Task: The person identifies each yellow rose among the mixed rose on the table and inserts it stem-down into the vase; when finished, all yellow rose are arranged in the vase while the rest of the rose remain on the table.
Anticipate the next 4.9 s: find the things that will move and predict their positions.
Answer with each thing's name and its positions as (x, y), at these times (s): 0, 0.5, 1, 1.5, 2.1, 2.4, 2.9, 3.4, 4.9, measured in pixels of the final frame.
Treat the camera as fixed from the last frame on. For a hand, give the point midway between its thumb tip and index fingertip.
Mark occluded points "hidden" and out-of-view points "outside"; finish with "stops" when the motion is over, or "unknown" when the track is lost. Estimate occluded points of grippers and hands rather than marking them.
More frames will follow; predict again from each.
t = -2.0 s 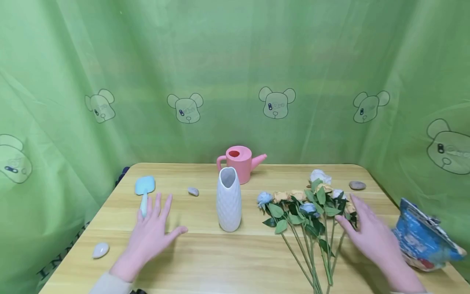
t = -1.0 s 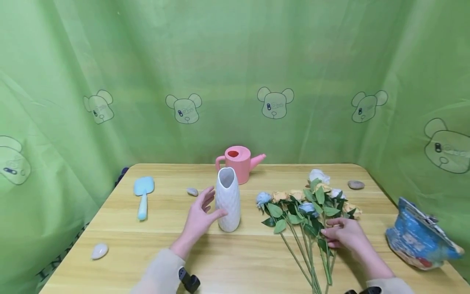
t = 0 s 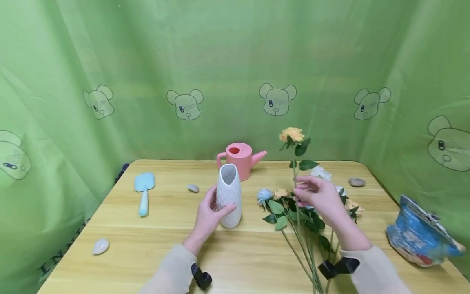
yellow rose: (292, 136) (248, 74) (220, 92) (214, 134) (229, 166) stops
yellow rose: (354, 207) (354, 207) (354, 207) (354, 207) (354, 207) (354, 207) (354, 207) (354, 207) (330, 131)
right hand: (305, 183) (257, 137) (240, 145) (249, 167) (294, 190) (316, 200) (345, 218) (351, 229) (322, 167)

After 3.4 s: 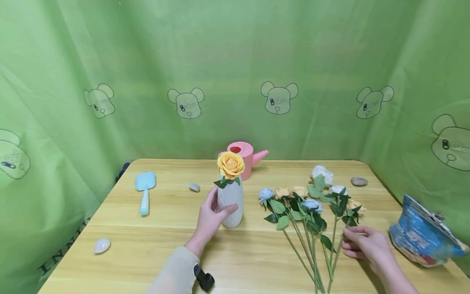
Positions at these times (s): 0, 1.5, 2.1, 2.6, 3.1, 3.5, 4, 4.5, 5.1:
yellow rose: (356, 207) (333, 131) (325, 81) (268, 95) (246, 146) (243, 150) stops
right hand: (353, 229) (325, 166) (299, 117) (263, 134) (253, 167) (268, 188) (302, 200) (313, 216) (307, 222)

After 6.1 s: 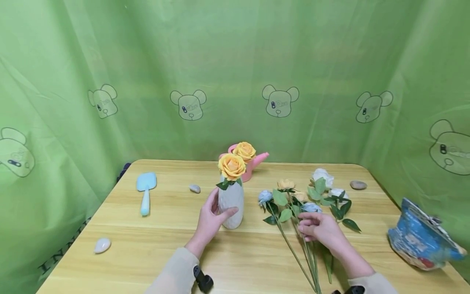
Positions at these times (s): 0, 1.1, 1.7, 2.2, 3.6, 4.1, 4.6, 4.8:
yellow rose: (286, 185) (295, 107) (328, 99) (314, 97) (338, 101) (296, 116) (276, 124) (271, 130)
right hand: (308, 219) (290, 159) (289, 142) (280, 141) (294, 142) (272, 156) (259, 164) (258, 169)

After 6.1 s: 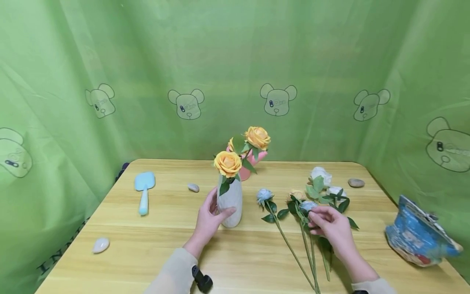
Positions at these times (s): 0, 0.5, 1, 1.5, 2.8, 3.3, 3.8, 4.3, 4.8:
yellow rose: (297, 194) (297, 194) (297, 195) (300, 187) (299, 126) (336, 110) (337, 121) (314, 111) (285, 127)
right hand: (319, 210) (314, 223) (309, 223) (312, 217) (299, 171) (299, 151) (292, 149) (282, 146) (266, 159)

